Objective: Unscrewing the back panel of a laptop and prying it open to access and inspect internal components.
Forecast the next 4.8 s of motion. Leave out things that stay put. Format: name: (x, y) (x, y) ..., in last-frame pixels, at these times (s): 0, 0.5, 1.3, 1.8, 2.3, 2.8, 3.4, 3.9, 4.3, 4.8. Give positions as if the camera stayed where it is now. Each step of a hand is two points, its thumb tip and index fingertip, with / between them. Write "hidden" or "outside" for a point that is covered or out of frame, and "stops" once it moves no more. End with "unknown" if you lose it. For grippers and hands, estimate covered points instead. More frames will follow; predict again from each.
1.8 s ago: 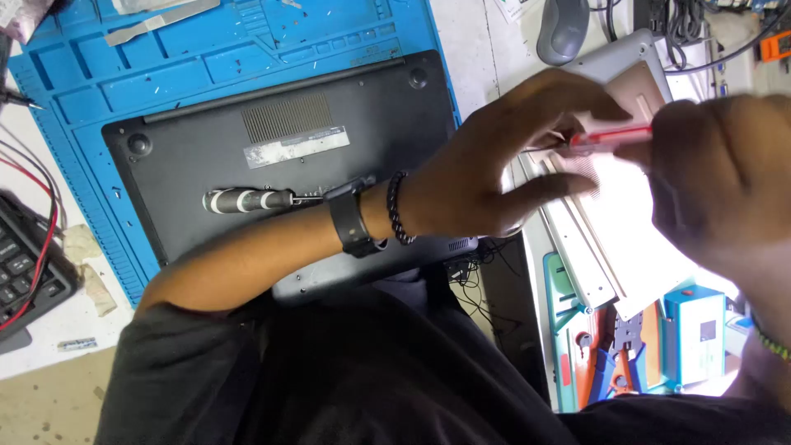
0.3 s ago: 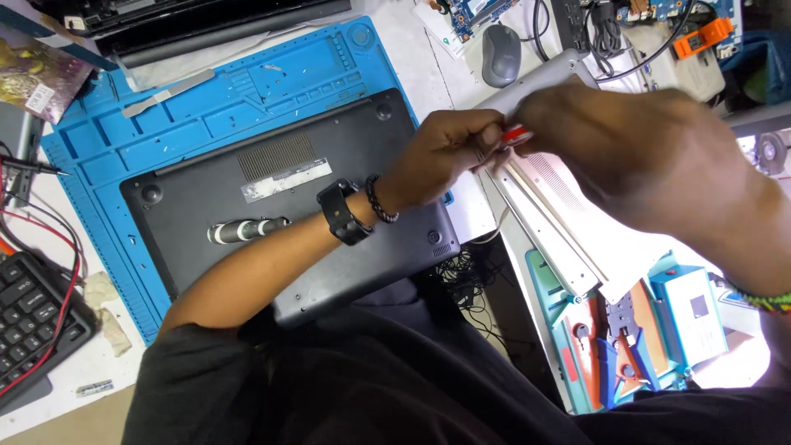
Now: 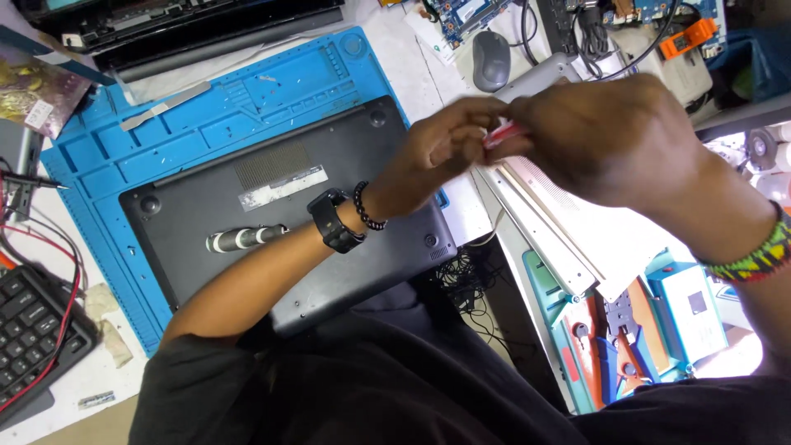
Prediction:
long red-handled screwdriver: (493, 138) (487, 152) (490, 151) (498, 142) (487, 141) (491, 128) (517, 171) (567, 182) (591, 206) (563, 193)
left hand: (475, 149)/(507, 114) (483, 141)/(488, 171) (499, 171)/(500, 137) (484, 140)/(514, 116) (492, 110)/(519, 121) (505, 148)/(511, 141) (415, 174)/(425, 166) (388, 219)/(404, 205) (399, 210)/(395, 169) (307, 181)/(316, 122)
right hand: (502, 146)/(523, 118) (550, 137)/(509, 129) (477, 155)/(543, 141) (485, 162)/(551, 144) (526, 146)/(520, 129) (489, 150)/(502, 79) (530, 182)/(520, 150) (636, 172)/(630, 201) (659, 201)/(646, 207) (641, 195)/(618, 186)

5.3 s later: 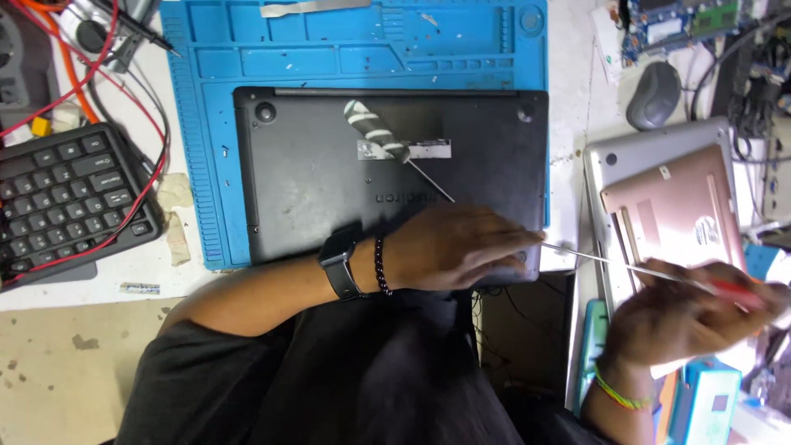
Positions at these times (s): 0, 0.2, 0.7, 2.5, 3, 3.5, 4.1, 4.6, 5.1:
long red-handled screwdriver: (649, 272) (614, 256) (592, 251) (533, 219) (576, 198) (550, 221) (625, 245) (650, 297) (636, 295)
left hand: (519, 273)/(541, 240) (492, 242)/(523, 233) (490, 217)/(507, 216) (496, 205)/(496, 197) (495, 204)/(508, 193) (490, 230)/(479, 224) (460, 173)/(460, 161) (433, 168)/(476, 165) (449, 180)/(445, 165)
right hand: (709, 277)/(768, 281) (670, 267)/(710, 257) (627, 269)/(685, 246) unknown

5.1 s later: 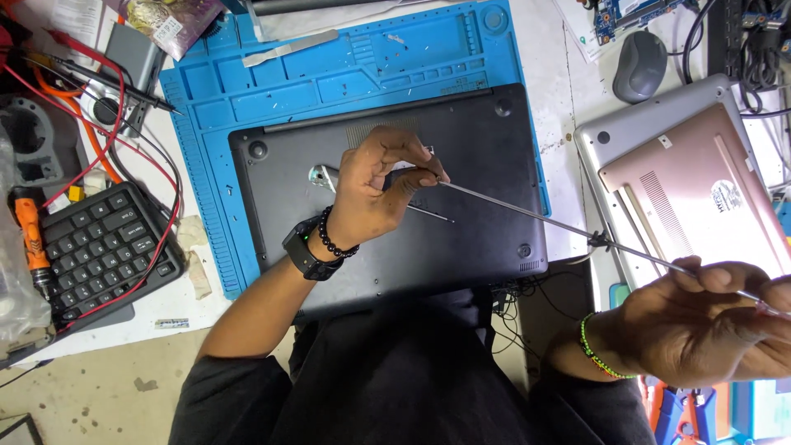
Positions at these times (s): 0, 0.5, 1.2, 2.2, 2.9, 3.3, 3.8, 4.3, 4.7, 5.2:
long red-handled screwdriver: (643, 256) (645, 265) (737, 192) (687, 174) (704, 195) (698, 196) (690, 186) (699, 186) (680, 192) (683, 188)
left hand: (432, 170)/(423, 157) (422, 168)/(428, 182) (475, 188)/(487, 156) (482, 188)/(490, 174) (703, 209)/(724, 167) (702, 225)/(741, 190) (714, 168)/(721, 193) (705, 177)/(702, 210) (692, 215)/(722, 179) (686, 223)/(716, 174)
right hand: (769, 317)/(779, 294) (766, 329)/(787, 319) outside (727, 166)/outside (685, 190)/(783, 195) (733, 211)/(783, 185) (764, 171)/(775, 174) (757, 202)/(755, 154) (725, 184)/outside (678, 190)/(765, 199)

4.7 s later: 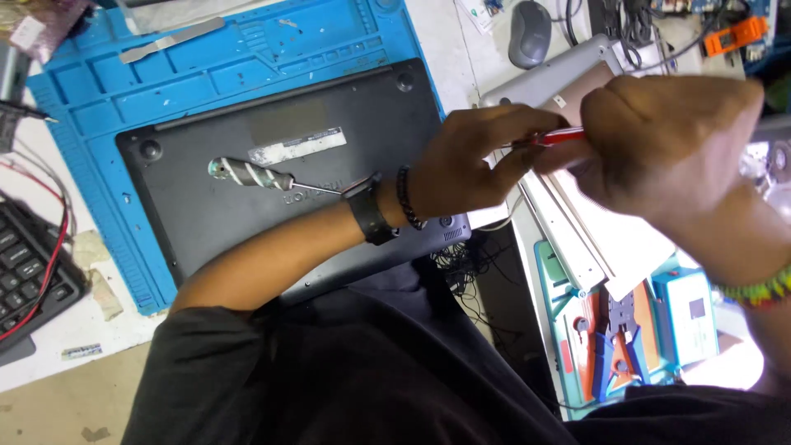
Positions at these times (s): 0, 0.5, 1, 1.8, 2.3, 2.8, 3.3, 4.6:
long red-handled screwdriver: (538, 141) (539, 137) (536, 141) (549, 103) (595, 101) (539, 104) (616, 130) (475, 152)
left hand: (550, 160)/(567, 123) (547, 168)/(561, 119) (536, 139)/(545, 121) (540, 111)/(552, 121) (432, 191)/(447, 149) (410, 179)/(413, 148) (477, 171)/(480, 137) (436, 127)/(436, 112)
right hand: (568, 126)/(632, 149) (532, 138)/(607, 136) (540, 135)/(597, 149) (567, 106)/(581, 95) (639, 85)/(675, 55) (600, 107)/outside (648, 132)/outside (518, 215)/(579, 258)

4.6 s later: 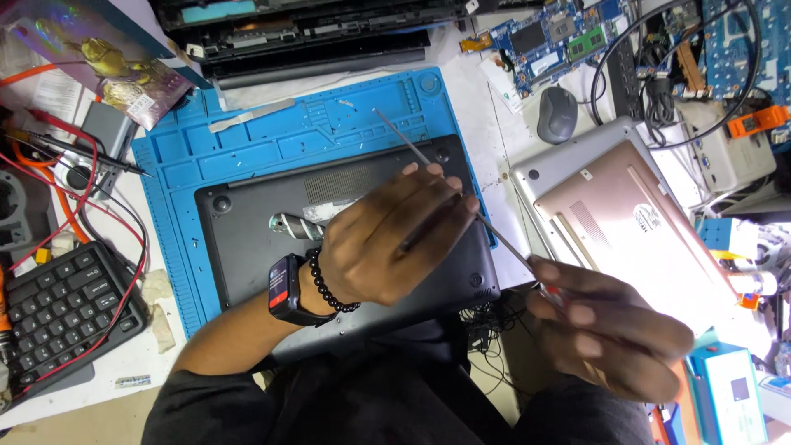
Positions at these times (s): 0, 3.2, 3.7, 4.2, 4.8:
long red-handled screwdriver: (501, 237) (519, 156) (465, 218) (496, 202) (417, 228)
left hand: (467, 212)/(468, 203) (409, 152)/(388, 179) (403, 227)/(418, 211) (309, 266)/(303, 263) (257, 278)/(251, 277)

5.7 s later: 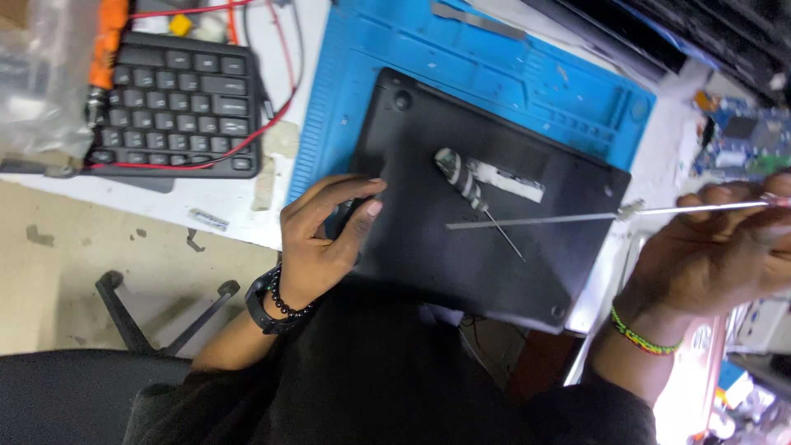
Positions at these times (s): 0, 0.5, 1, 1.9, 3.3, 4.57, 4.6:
long red-handled screwdriver: (680, 209) (633, 190) (597, 176) (519, 170) (385, 225) (351, 260) (351, 264)
left hand: (375, 203)/(378, 188) (331, 211)/(334, 205) (329, 275)/(313, 247) (330, 274)/(314, 251) (361, 261)/(357, 228) (349, 255)/(355, 257) (347, 261)/(353, 263)

